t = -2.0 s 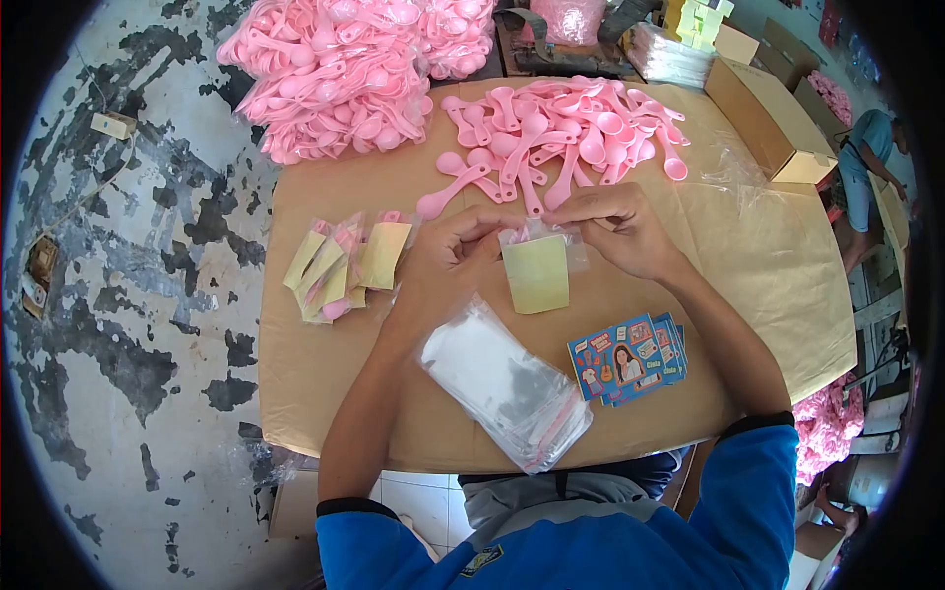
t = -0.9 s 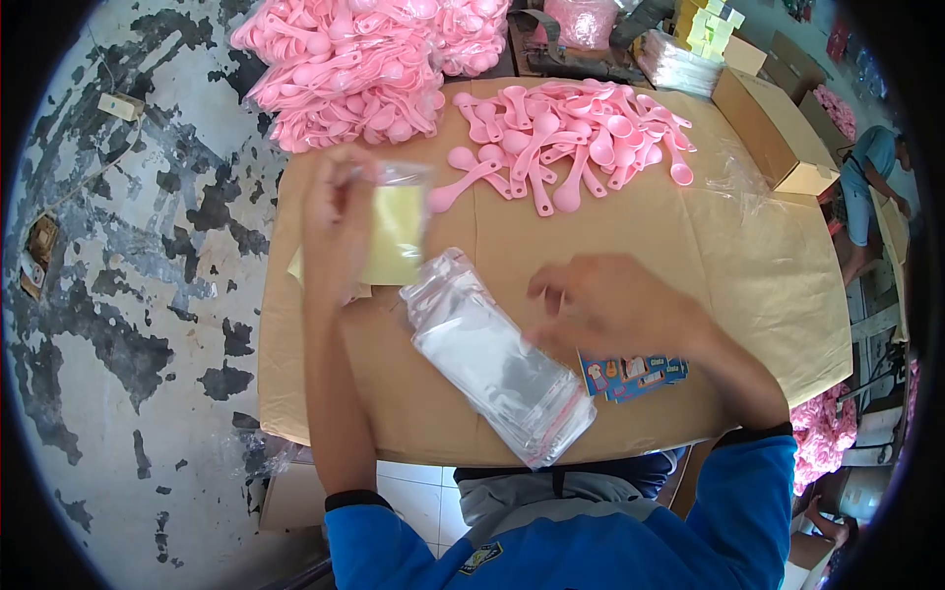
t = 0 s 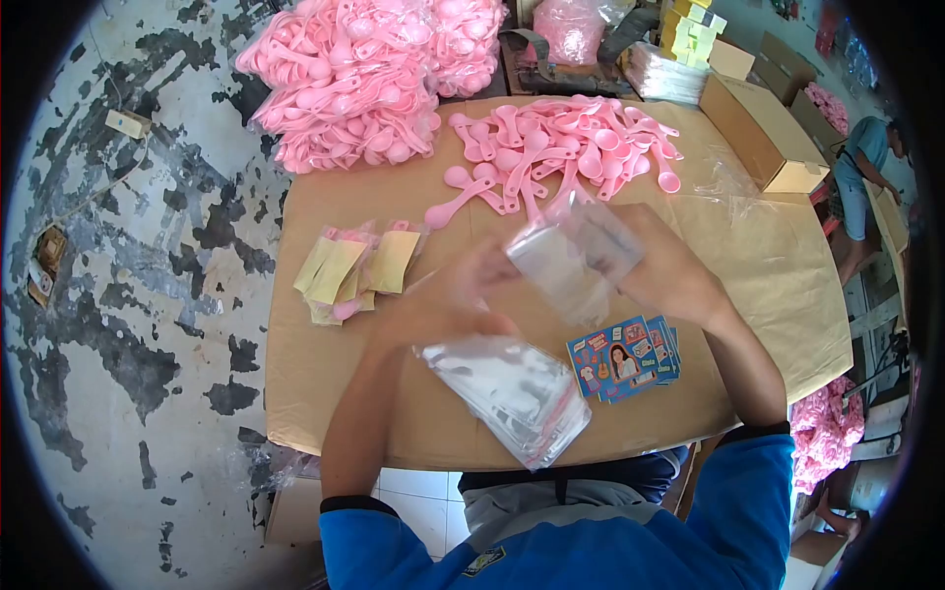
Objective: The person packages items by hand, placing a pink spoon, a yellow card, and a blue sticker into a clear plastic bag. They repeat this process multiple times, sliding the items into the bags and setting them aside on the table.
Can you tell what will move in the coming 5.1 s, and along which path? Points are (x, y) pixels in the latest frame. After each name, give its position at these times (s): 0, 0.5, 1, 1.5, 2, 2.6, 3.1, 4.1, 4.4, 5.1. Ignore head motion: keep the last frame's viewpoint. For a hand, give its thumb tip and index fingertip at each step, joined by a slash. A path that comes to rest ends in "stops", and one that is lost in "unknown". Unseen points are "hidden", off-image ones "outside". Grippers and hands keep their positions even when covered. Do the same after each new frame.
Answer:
clear plastic bag: (571, 258) (544, 273) (478, 240) (432, 226) (441, 214) (450, 216) (495, 245) (461, 230) stops
blue sticker card with yellow back: (613, 357) (613, 357) (625, 347) (574, 210) (541, 240) (507, 220) (490, 240) (413, 235) stops
pink plastic spoon: (664, 170) (664, 170) (664, 170) (664, 170) (664, 170) (664, 170) (664, 170) (647, 190) (631, 208) (623, 216)
left hand: (512, 321)/(526, 244) (529, 244)/(555, 239) (513, 236)/(520, 231) (474, 216)/(488, 215) (504, 233)/(511, 221) (494, 225)/(512, 219) (479, 223)/(501, 202) (480, 230)/(453, 190) (474, 228)/(452, 187) (463, 216)/(445, 194)
right hand: (576, 234)/(579, 248) (605, 318)/(606, 284) (620, 345)/(625, 318) (599, 206)/(593, 214) (563, 240)/(557, 241) (546, 237)/(535, 240) (534, 250)/(530, 248) (653, 203)/(648, 193) (625, 184)/(614, 191) (639, 170)/(610, 189)

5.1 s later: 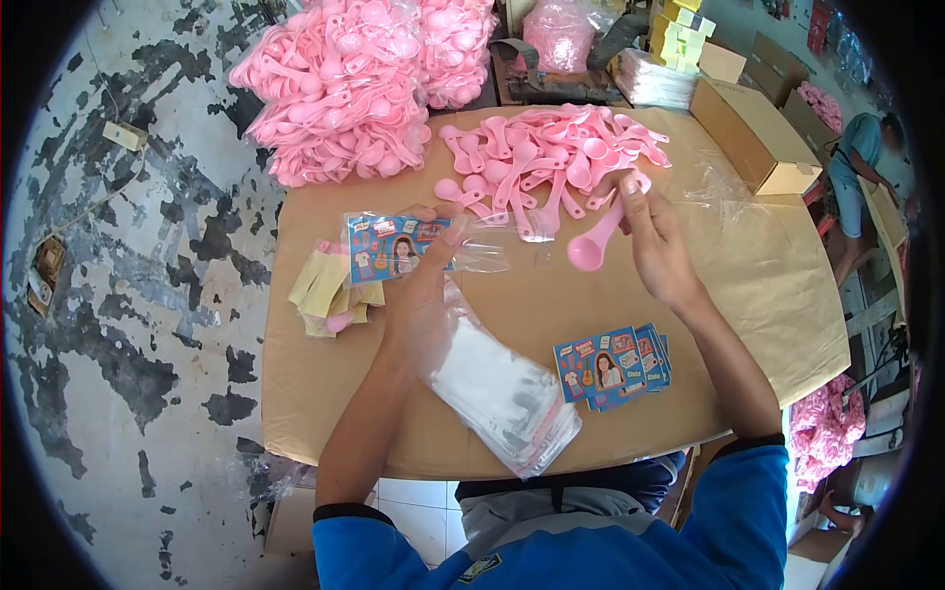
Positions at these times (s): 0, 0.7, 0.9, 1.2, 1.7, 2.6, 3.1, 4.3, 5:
clear plastic bag: (447, 243) (482, 262) (563, 143) (547, 223) (520, 260) (516, 266) (516, 266) (508, 268) (518, 276)
blue sticker card with yellow back: (400, 248) (436, 264) (507, 144) (550, 244) (522, 274) (514, 291) (514, 302) (514, 287) (519, 291)
pink plastic spoon: (605, 227) (497, 263) (567, 162) (541, 234) (534, 231) (527, 271) (538, 272) (518, 240) (521, 247)
left hand: (448, 230)/(430, 209) (459, 250)/(480, 209) (428, 231)/(466, 199) (517, 274)/(470, 198) (533, 276)/(536, 244) (488, 260)/(496, 224) (488, 251)/(506, 221) (478, 232)/(502, 229) (495, 237)/(511, 224)
right hand: (622, 180)/(595, 199) (550, 265)/(534, 255) (633, 149)/(630, 133) (563, 180)/(574, 174) (540, 166)/(536, 140) (521, 240)/(511, 217) (568, 159)/(559, 160) (525, 256)/(514, 224) (536, 246)/(521, 233)

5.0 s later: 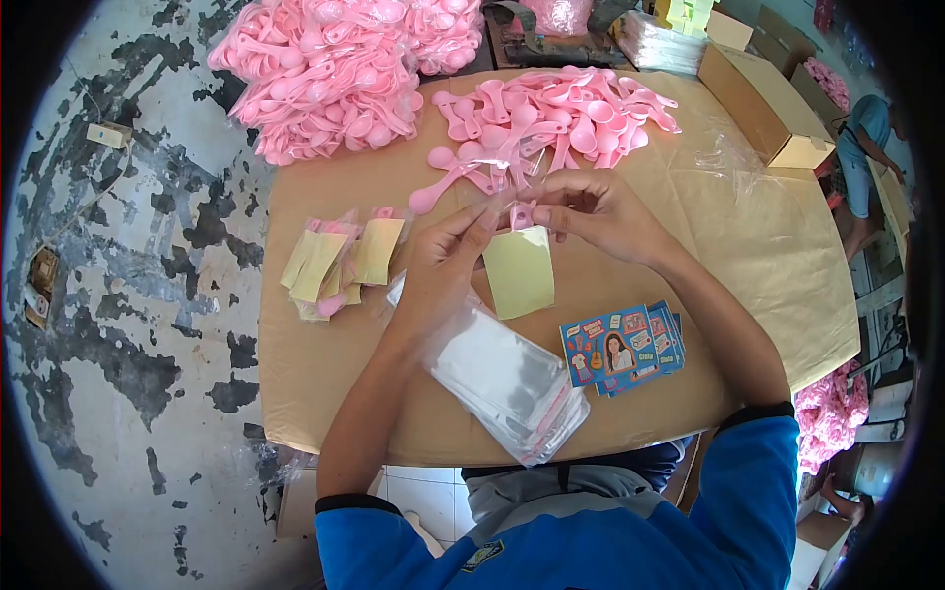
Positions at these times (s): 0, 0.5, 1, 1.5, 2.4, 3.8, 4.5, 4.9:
clear plastic bag: (518, 254) (527, 266) (531, 272) (388, 227) (334, 258) (295, 226) stops
blue sticker card with yellow back: (520, 271) (526, 270) (534, 280) (387, 237) (335, 258) (295, 229) stops
pink plastic spoon: (521, 220) (530, 225) (532, 226) (396, 165) hidden hidden hidden hidden
pile of filled clear packets: (341, 264) (341, 264) (341, 264) (341, 264) (346, 264) (310, 222) stops
clear plastic bag: hidden hidden hidden hidden hidden (497, 267) (453, 212) (411, 205)
blue sticker card with yellow back: (607, 347) (607, 347) (607, 347) (607, 347) (607, 347) (607, 347) (585, 302) (539, 216)
left hand: (492, 208)/(510, 193) (478, 243)/(505, 222) (507, 255)/(482, 249) (366, 182)/(344, 164) (368, 291)/(346, 215) (511, 249)/(539, 231) (466, 213)/(465, 197) (419, 202)/(408, 192)
right hand: (539, 217)/(522, 203) (561, 217)/(548, 217) (570, 214)/(555, 219) (545, 208)/(539, 180) (528, 294)/(525, 268) (546, 258)/(550, 262) (592, 285)/(605, 269) (557, 204)/(552, 202)

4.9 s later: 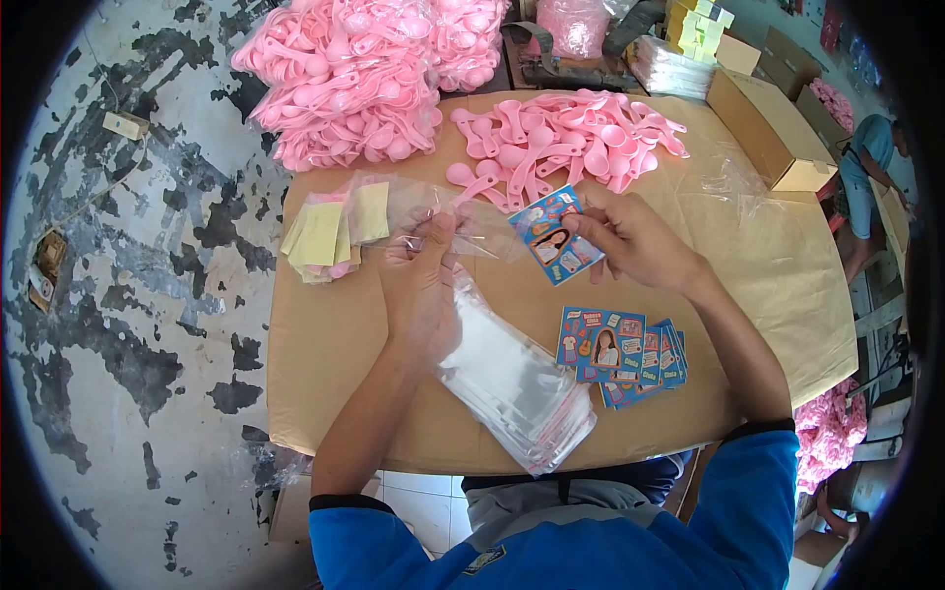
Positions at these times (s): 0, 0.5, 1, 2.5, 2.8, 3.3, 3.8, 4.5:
clear plastic bag: (436, 218) (471, 230) (508, 243) (442, 238) (461, 236) (439, 222) (594, 175) (530, 270)
blue sticker card with yellow back: (558, 235) (526, 247) (502, 237) (384, 247) (409, 239) (388, 230) (540, 184) (529, 285)
pink plastic spoon: (568, 195) (568, 195) (568, 195) (568, 195) (582, 207) (546, 209) (627, 179) (529, 264)
left hand: (443, 216)/(432, 206) (468, 222)/(462, 211) (544, 266)/(531, 233) (473, 237)/(439, 198) (476, 240)/(456, 199) (421, 211)/(415, 180) (445, 215)/(466, 187) (543, 296)/(559, 239)
right hand: (573, 224)/(568, 222) (554, 250)/(551, 246) (533, 253)/(520, 252) (590, 186)/(573, 172) (589, 203)/(576, 186) (566, 211)/(553, 198) (668, 159)/(657, 153) (560, 184)/(551, 163)

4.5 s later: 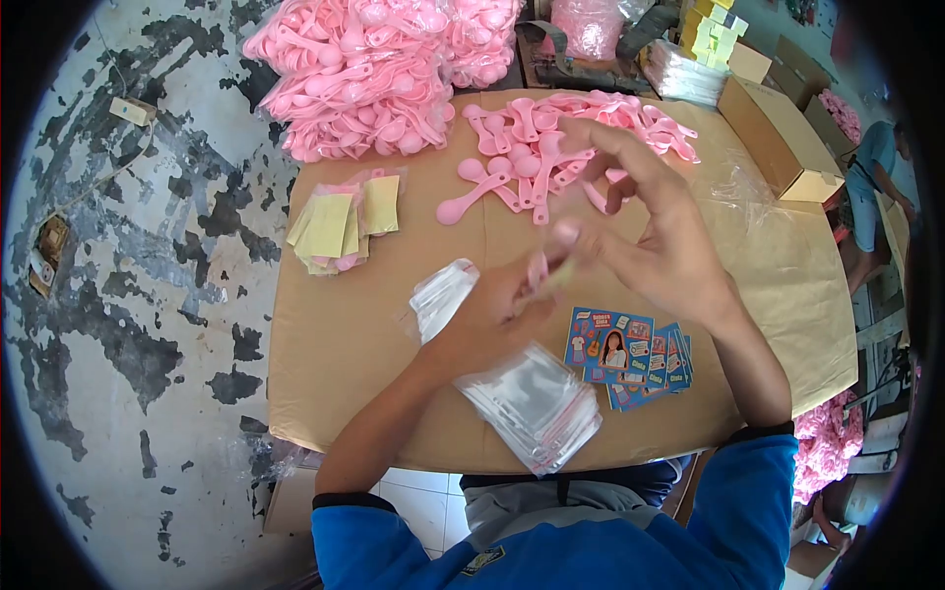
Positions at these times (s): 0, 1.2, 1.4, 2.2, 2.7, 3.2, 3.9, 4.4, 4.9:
clear plastic bag: (543, 268) (527, 349) (547, 308) (526, 282) (530, 284) (535, 288) (527, 320) (534, 303) (377, 268)
blue sticker card with yellow back: (543, 283) (514, 390) (555, 362) (527, 324) (525, 312) (532, 311) (525, 331) (531, 318) (378, 273)
pink plastic spoon: (543, 263) (551, 338) (555, 295) (535, 274) (540, 257) (539, 253) (539, 274) (532, 258) hidden
left hand: (555, 295)/(573, 239) (530, 298)/(553, 264) (518, 250)/(539, 217) (493, 224)/(512, 194) (506, 239)/(524, 225) (521, 254)/(528, 223) (490, 270)/(524, 268) (519, 296)/(490, 277) (338, 208)/(322, 184)
right hand: (580, 183)/(572, 162) (571, 245)/(573, 236) (711, 114)/(692, 114) (541, 268)/(541, 253) (558, 256)/(544, 234) (559, 246)/(540, 225) (596, 277)/(565, 284) (581, 261)/(578, 226) (527, 376)/(551, 345)

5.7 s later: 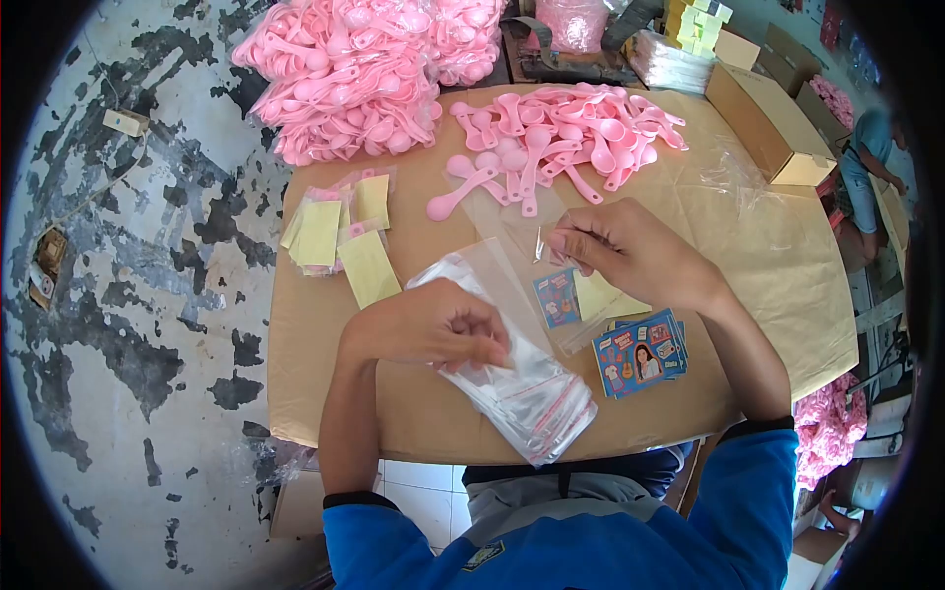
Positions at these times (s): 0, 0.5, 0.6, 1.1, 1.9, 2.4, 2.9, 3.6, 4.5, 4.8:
clear plastic bag: (532, 258) (477, 223) (460, 212) (440, 217) (420, 219) (423, 217) (434, 214) (505, 246) (453, 225) (458, 223)
blue sticker card with yellow back: (626, 307) (626, 307) (630, 296) (606, 247) (555, 204) (550, 213) (523, 230) (490, 244) (413, 225) (415, 221)
blue sticker card with yellow back: (596, 292) (599, 293) (596, 284) (588, 254) (597, 253) stops
pink plastic spoon: hidden hidden hidden hidden hidden hidden hidden hidden (611, 155) (556, 222)
left hand: (500, 363)/(498, 355) (469, 208)/(483, 194) (465, 210)/(478, 192) (461, 212)/(467, 189) (452, 206)/(443, 199) (458, 209)/(443, 193) (506, 229)/(494, 203) (488, 230)/(508, 205) (459, 215)/(443, 181) (442, 205)/(435, 176)
right hand: (561, 244)/(567, 258) (618, 306)/(609, 266) (617, 301)/(611, 266) (609, 289)/(592, 251) (563, 214)/(556, 218) (560, 228)/(552, 230) (546, 247)/(538, 253) (526, 245)/(521, 248) (594, 161)/(597, 164) (566, 246)/(575, 205)

